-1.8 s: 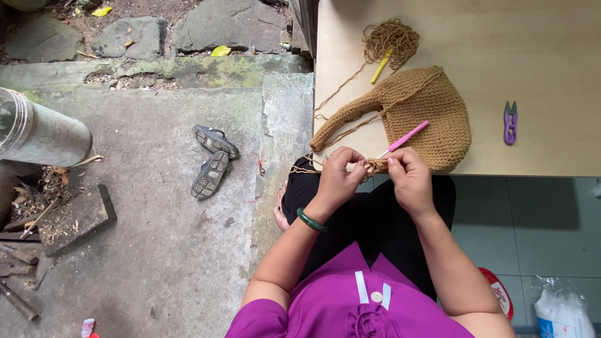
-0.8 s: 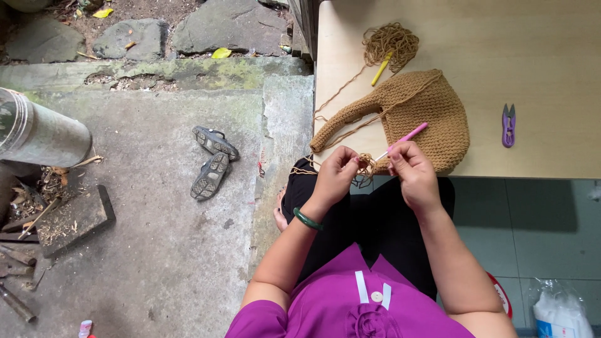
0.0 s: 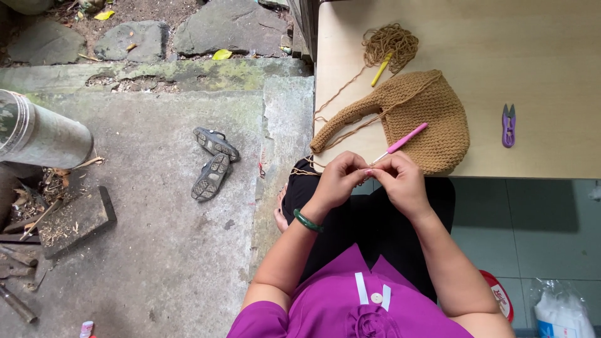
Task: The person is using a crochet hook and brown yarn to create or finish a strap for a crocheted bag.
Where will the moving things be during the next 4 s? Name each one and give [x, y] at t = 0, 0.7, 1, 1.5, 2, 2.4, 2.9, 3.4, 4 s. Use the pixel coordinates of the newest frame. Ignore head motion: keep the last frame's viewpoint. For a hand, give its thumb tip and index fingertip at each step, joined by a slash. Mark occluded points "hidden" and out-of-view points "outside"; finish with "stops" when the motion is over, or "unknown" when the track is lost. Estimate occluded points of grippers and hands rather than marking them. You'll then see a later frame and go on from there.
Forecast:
tangled brown yarn strand: [367, 173] [363, 170] [362, 172] [350, 173] [340, 178] [336, 176] [342, 171] [327, 191] [333, 185]
left hand: [369, 171]/[368, 170] [344, 160]/[346, 151] [344, 180]/[335, 172] [324, 157]/[329, 155] [310, 198]/[325, 172] [309, 174]/[312, 137] [310, 172]/[329, 172] [320, 196]/[322, 163] [287, 230]/[316, 185]
right hand: [371, 172]/[373, 169] [385, 157]/[385, 164] [394, 157]/[392, 165] [372, 170]/[369, 165] [360, 166]/[359, 168] [351, 182]/[359, 170] [362, 158]/[351, 146] [325, 177]/[295, 151] [355, 180]/[351, 176]

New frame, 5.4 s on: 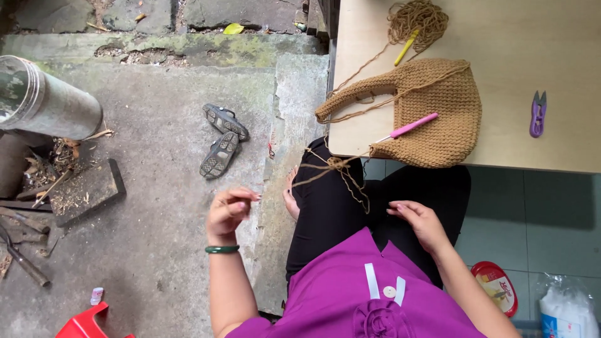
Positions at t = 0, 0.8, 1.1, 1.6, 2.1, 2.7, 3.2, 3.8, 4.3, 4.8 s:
tangled brown yarn strand: [336, 165] [353, 171] [363, 176] [363, 173] [362, 172] [364, 172] [357, 174] [363, 174] stops
left hand: [242, 207]/[249, 195] [348, 173]/[350, 171] [363, 174]/[366, 175] [349, 179]/[360, 168] [364, 176]/[367, 159] [353, 172]/[345, 172] [327, 203]/[329, 196] [364, 178]/[358, 176] [364, 173]/[361, 173] [361, 169]/[359, 169]
right hand: [400, 205]/[391, 203] [362, 170]/[357, 165] [368, 167]/[362, 163] [372, 164]/[369, 163] [371, 162]/[368, 162] [378, 160]/[375, 161] [379, 160]/[377, 163] [370, 164]/[368, 166] [369, 172]/[367, 170] [373, 175]/[371, 172]

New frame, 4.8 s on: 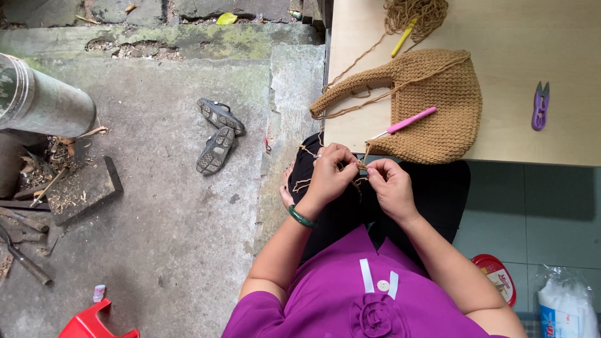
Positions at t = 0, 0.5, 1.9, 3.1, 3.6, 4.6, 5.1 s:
tangled brown yarn strand: [362, 167] [365, 169] [366, 170] [371, 167] [373, 166] [372, 162] [374, 161]
left hand: [357, 166]/[355, 166] [362, 171]/[361, 168] [365, 169]/[365, 167] [371, 169]/[369, 168] [372, 168]/[369, 169] [373, 164]/[371, 166] [376, 161]/[373, 163]

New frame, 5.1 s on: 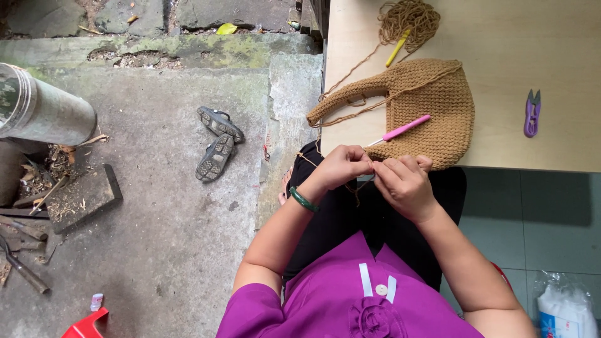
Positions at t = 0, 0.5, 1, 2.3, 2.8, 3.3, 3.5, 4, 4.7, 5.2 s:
left hand: [374, 167]/[370, 169] [372, 167]/[371, 167] [369, 167]/[368, 168] [379, 171]/[384, 154] [367, 167]/[371, 162] [371, 167]/[372, 164] [370, 165]/[368, 163] [369, 165]/[367, 164] [368, 167]/[364, 167] [365, 161]/[364, 160]
right hand: [374, 170]/[373, 167] [378, 164]/[378, 162] [383, 163]/[380, 162] [377, 170]/[379, 171] [378, 167]/[379, 167] [379, 165]/[378, 167] [381, 163]/[382, 160] [377, 163]/[375, 162] [378, 160]/[380, 161] [379, 164]/[377, 154]

